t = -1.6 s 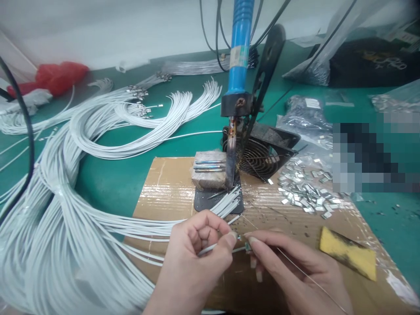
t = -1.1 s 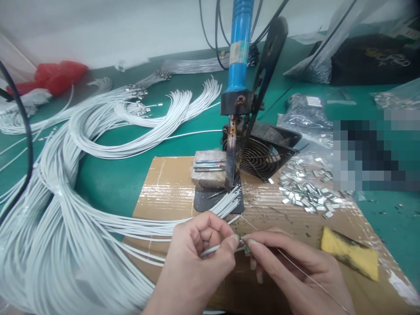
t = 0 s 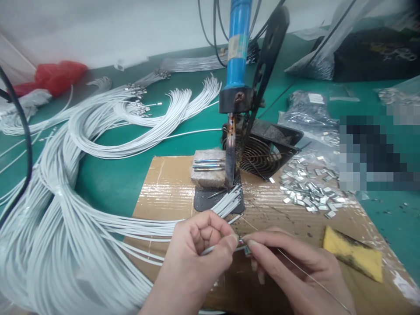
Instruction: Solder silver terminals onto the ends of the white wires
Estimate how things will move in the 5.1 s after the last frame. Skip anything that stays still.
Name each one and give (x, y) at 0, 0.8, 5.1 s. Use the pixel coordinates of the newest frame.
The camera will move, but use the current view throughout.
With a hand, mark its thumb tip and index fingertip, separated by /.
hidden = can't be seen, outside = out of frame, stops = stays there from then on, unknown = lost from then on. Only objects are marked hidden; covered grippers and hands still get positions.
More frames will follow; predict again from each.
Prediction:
white wire: (207, 250) (211, 247) (203, 202)
silver terminal: (247, 249) (245, 238) (229, 194)
left hand: (243, 232)/(231, 246) (248, 238)/(235, 245) (231, 191)/(223, 196)
right hand: (246, 245)/(241, 242) (247, 233)/(249, 239) unknown

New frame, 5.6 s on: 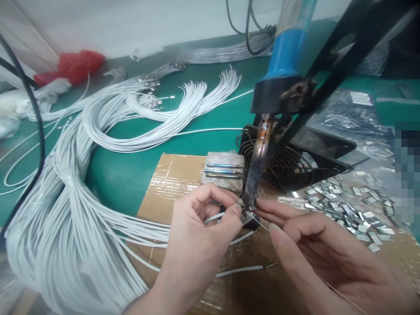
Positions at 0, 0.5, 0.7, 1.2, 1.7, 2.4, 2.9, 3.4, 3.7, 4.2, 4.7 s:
right hand: (270, 226)/(280, 250) (267, 225)/(275, 246) (268, 228)/(278, 250) (265, 223)/(273, 246) (265, 229)/(275, 251) (263, 223)/(272, 245) (262, 227)/(273, 246) (262, 227)/(273, 246) (262, 226)/(271, 246) (261, 222)/(271, 244) (264, 227)/(270, 246)

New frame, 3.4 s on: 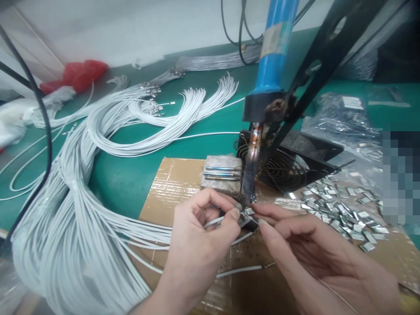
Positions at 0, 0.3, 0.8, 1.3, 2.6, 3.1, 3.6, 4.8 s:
white wire: (213, 222) (214, 222) (214, 223) (215, 224) (215, 225) (221, 273) outside outside
white wire: hidden hidden hidden hidden hidden hidden (227, 250) (221, 266)
silver terminal: (249, 212) (248, 211) (248, 212) (247, 213) (246, 215) (262, 265) outside outside
thin solder wire: (287, 251) (287, 252) (288, 253) (288, 252) (293, 261) (368, 293) outside (376, 296)
left hand: (246, 212)/(239, 217) (245, 211)/(239, 218) (245, 210)/(239, 219) (247, 213)/(241, 221) (241, 212)/(240, 222) (252, 259)/(246, 274) (210, 255)/(225, 256) (249, 252)/(245, 259)

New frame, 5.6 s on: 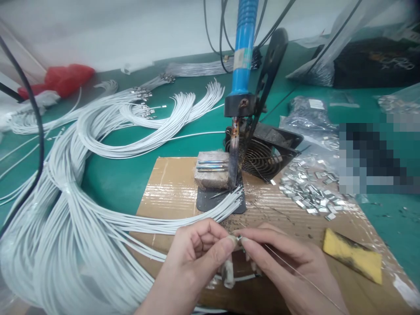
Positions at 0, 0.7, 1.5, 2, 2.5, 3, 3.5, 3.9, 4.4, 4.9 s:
silver terminal: (240, 240) (247, 249) (242, 246) (238, 243) (240, 247) (254, 239) (244, 237) stops
thin solder wire: (292, 267) (295, 269) (292, 267) (290, 265) (285, 267) (298, 256) (296, 263) (297, 265) (300, 259) (294, 258)
left hand: (242, 236)/(230, 256) (242, 244)/(234, 259) (239, 230)/(226, 243) (242, 236)/(225, 251) (245, 241)/(229, 253) (239, 228)/(227, 238) (240, 228)/(230, 239) (240, 228)/(230, 238) (239, 234)/(230, 243) (241, 236)/(232, 247)
right hand: (239, 243)/(230, 233) (243, 247)/(241, 258) unknown

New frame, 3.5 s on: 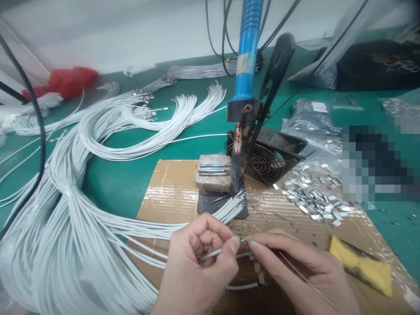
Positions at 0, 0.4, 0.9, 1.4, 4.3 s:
white wire: (210, 255) (211, 254) (212, 256) (214, 256) (208, 210)
silver terminal: (247, 245) (248, 244) (250, 244) (248, 245) (236, 199)
thin solder wire: (302, 275) (303, 277) (306, 271) (300, 270) (272, 228)
left hand: (242, 237)/(232, 247) (242, 236)/(233, 247) (242, 242)/(233, 251) (244, 244)/(234, 256) (230, 197)/(224, 205)
right hand: (246, 246)/(240, 241) (250, 247)/(244, 244) (252, 237)/(249, 241) (247, 239)/(247, 248) (255, 207)/(260, 229)

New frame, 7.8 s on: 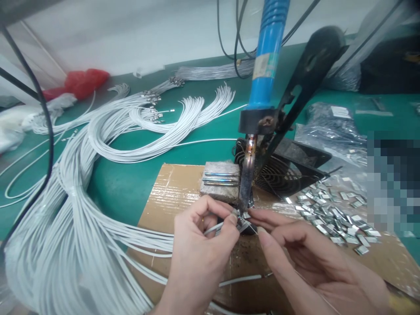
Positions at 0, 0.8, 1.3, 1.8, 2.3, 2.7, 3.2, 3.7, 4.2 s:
white wire: (214, 228) (214, 230) (214, 230) (213, 231) (214, 230) (213, 230) (214, 232) (211, 275) (212, 302)
silver terminal: (246, 215) (246, 217) (246, 217) (245, 219) (246, 218) (244, 219) (244, 221) (248, 247) (252, 266)
thin solder wire: (289, 262) (290, 265) (290, 266) (291, 266) (291, 266) (290, 268) (293, 270) (317, 306) outside
left hand: (239, 217)/(233, 224) (239, 218)/(233, 227) (238, 217)/(234, 227) (237, 216)/(235, 228) (237, 215)/(235, 227) (241, 217)/(235, 226) (241, 219)/(235, 229) (246, 253)/(235, 265) (255, 284)/(238, 291)

